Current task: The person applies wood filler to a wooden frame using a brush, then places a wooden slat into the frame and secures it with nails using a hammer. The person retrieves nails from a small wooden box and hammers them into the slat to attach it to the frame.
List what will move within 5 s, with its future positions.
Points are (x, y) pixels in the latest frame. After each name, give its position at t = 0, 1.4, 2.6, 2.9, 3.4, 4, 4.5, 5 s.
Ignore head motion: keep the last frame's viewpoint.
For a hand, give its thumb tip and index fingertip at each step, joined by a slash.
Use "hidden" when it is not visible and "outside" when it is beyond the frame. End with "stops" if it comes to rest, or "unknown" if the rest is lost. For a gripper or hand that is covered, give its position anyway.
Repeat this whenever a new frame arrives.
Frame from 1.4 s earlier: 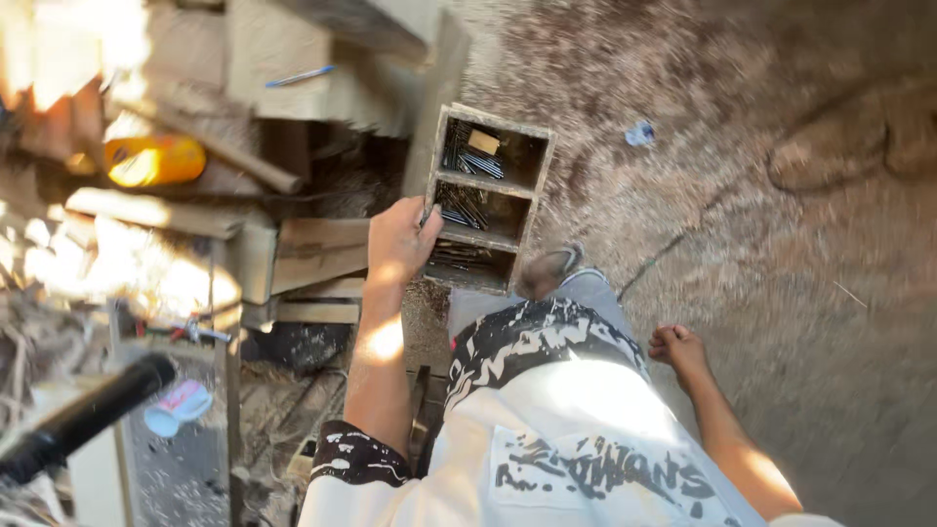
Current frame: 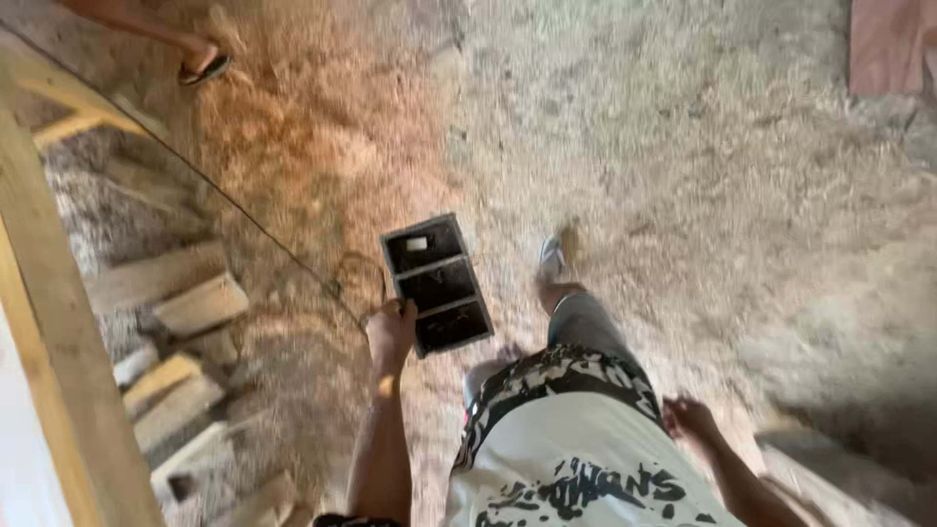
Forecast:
wooden nail box with three compartments: (436, 285) outside outside outside outside outside stops
small light wooden block: (417, 243) outside outside outside outside outside stops
left hand: (412, 298)/(406, 305) outside outside outside outside outside outside outside
right hand: (655, 386)/(653, 403) outside outside outside outside outside outside outside

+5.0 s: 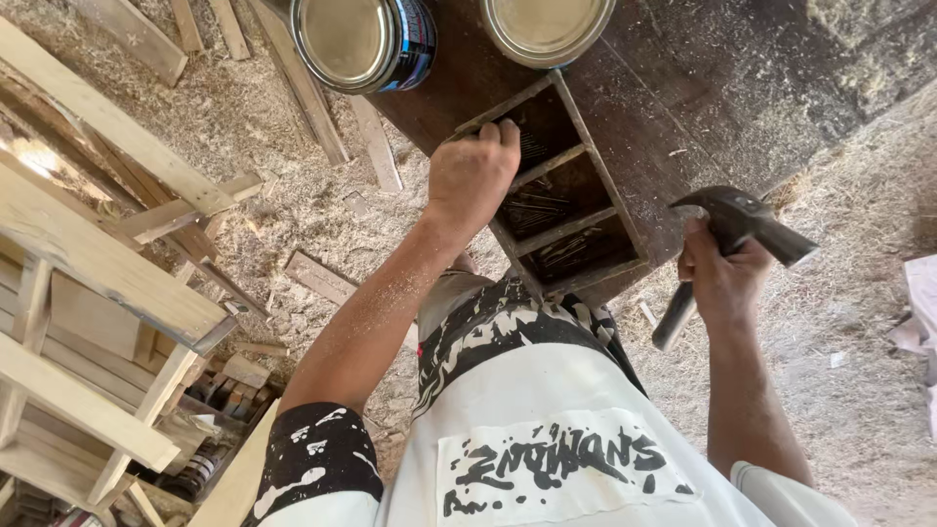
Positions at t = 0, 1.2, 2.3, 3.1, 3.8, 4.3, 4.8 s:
claw hammer with black handle: (713, 252) (696, 241) (698, 242) (695, 242) (697, 242) (809, 249) (387, 158)
small bunch of steel nails: hidden (529, 154) (499, 158) (465, 159) (440, 167) hidden hidden
left hand: (493, 149)/(497, 125) (514, 161)/(507, 157) (496, 180)/(507, 180) (469, 172)/(462, 169) (437, 191)/(452, 194) (427, 261)/(434, 255) (291, 261)/(296, 259)
right hand: (698, 222)/(696, 225) (678, 209)/(671, 212) (678, 212)/(675, 217) (679, 212)/(675, 215) (682, 215)/(679, 224) (811, 174)/(825, 184) (371, 191)/(362, 168)

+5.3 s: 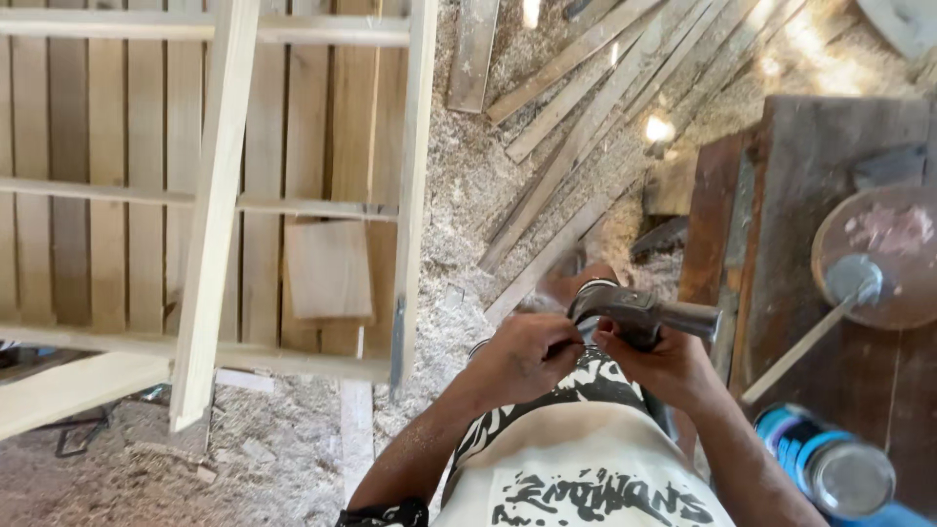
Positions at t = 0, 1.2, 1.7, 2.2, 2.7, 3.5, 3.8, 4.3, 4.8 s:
claw hammer with black handle: (637, 325) outside outside outside outside outside outside outside outside
left hand: (578, 353)/(584, 347) outside outside outside outside outside outside outside outside
right hand: (606, 338)/(606, 331) outside outside outside outside outside outside outside outside

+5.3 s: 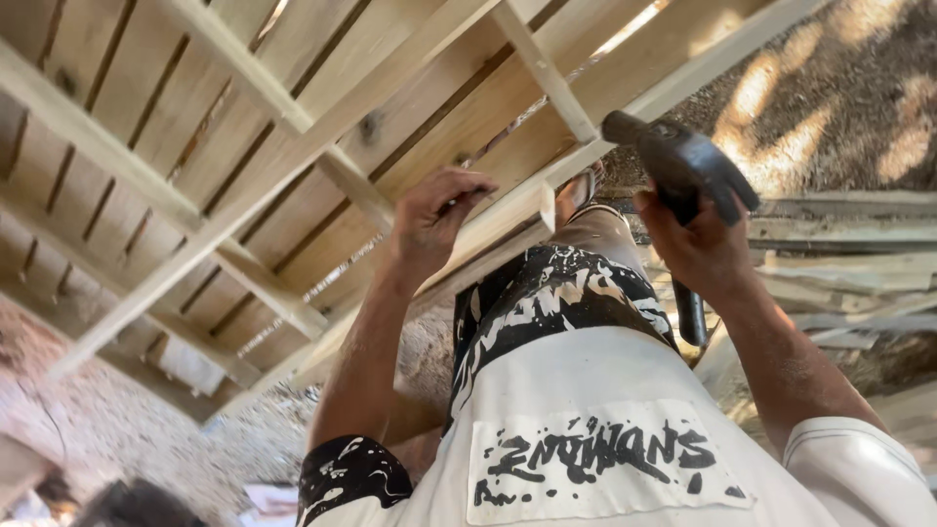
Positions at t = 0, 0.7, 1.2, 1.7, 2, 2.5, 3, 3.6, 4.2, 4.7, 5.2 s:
claw hammer with black handle: (682, 198) (666, 247) (645, 235) (644, 227) (641, 224) (644, 221) (641, 238) (654, 266) (614, 273) (600, 281) (578, 270)
small bunch of steel nails: (461, 198) (546, 196) (545, 194) hidden hidden hidden hidden hidden hidden hidden hidden
left hand: (480, 197)/(491, 191) (554, 200)/(562, 201) (554, 196)/(559, 200) (558, 195)/(560, 201) (558, 194)/(565, 200) (562, 193)/(567, 198) (548, 204)/(564, 203) (543, 214)/(564, 208) (539, 215)/(553, 209) (532, 212)/(550, 211) (524, 213)/(546, 212)
right hand: (644, 200)/(652, 203) (640, 252)/(645, 244) (622, 241)/(628, 241) (625, 237)/(630, 240) (622, 235)/(629, 234) (626, 234)/(635, 227) (620, 244)/(626, 237) (633, 275)/(638, 268) (601, 295)/(609, 272) (584, 296)/(594, 256) (576, 303)/(586, 266)

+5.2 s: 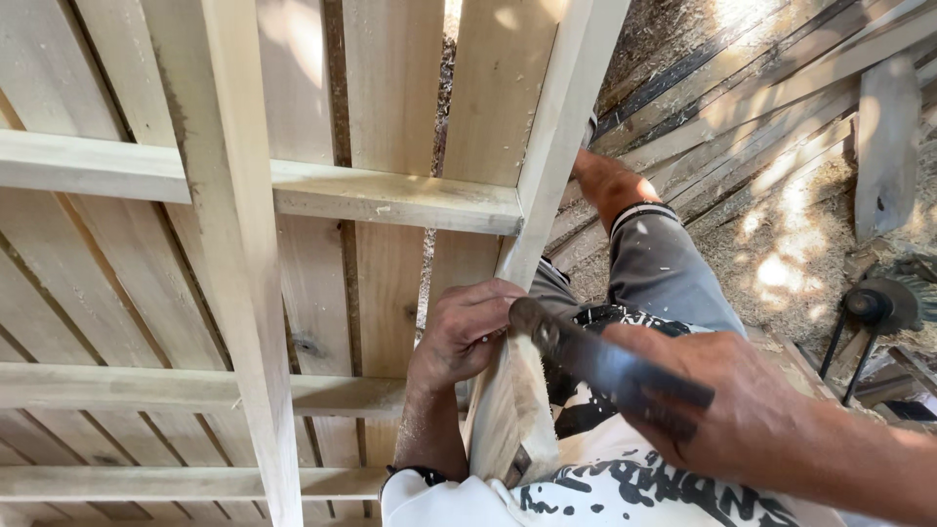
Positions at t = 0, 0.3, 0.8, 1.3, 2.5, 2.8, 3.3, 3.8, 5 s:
claw hammer with black handle: (615, 373) (599, 392) (767, 366) (734, 322) (535, 171) (540, 175) (625, 327) (593, 311) (635, 333)
left hand: (507, 318)/(529, 310) (514, 317)/(528, 314) (494, 408)/(482, 303) (528, 452)/(481, 392) (503, 415)/(469, 381) (509, 416)/(474, 381) (516, 412)/(479, 377) (526, 419)/(486, 379) (506, 415)/(475, 384)
right hand: (642, 424)/(620, 364) (632, 442)/(612, 388) (720, 395)/(711, 370) (708, 352)/(703, 345) (534, 205)/(533, 183) (542, 211)/(544, 191) (616, 360)/(590, 310) (607, 356)/(602, 330) (648, 381)/(623, 340)

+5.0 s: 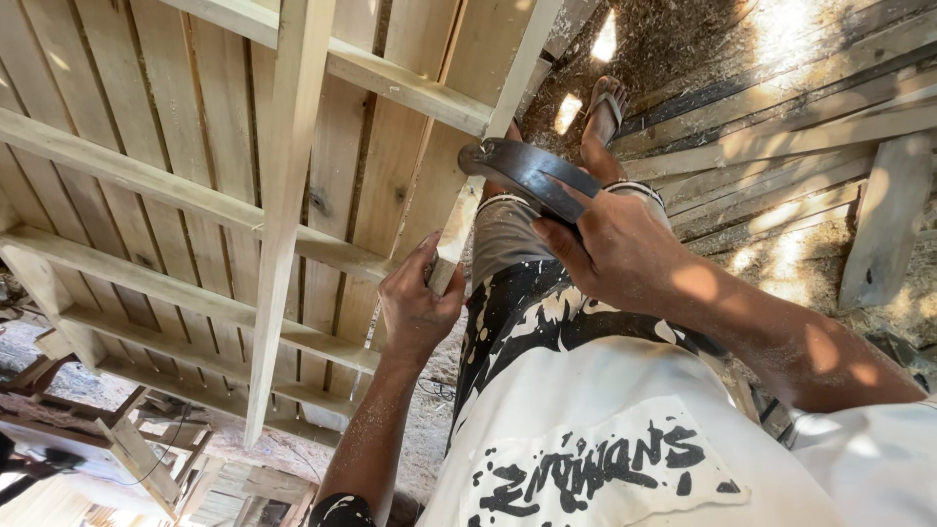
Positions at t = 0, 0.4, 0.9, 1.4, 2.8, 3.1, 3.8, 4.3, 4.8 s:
claw hammer with black handle: (549, 193) (520, 177) (531, 177) (552, 162) (401, 353) (392, 331) (427, 325) (650, 168) (587, 214)
left hand: (452, 268)/(436, 234) (455, 270)/(439, 234) (454, 268)/(436, 234) (452, 258)/(438, 233) (449, 354)/(449, 352) (419, 350)/(392, 354) (405, 369)/(389, 361) (452, 313)/(402, 302) (442, 277)/(431, 278)
right hand: (548, 229)/(542, 199) (517, 213)/(523, 189) (533, 217)/(537, 197) (551, 207)/(549, 185) (392, 350)/(359, 332) (404, 334)/(370, 312) (415, 333)/(405, 305) (611, 120)/(610, 108) (538, 173)/(545, 175)

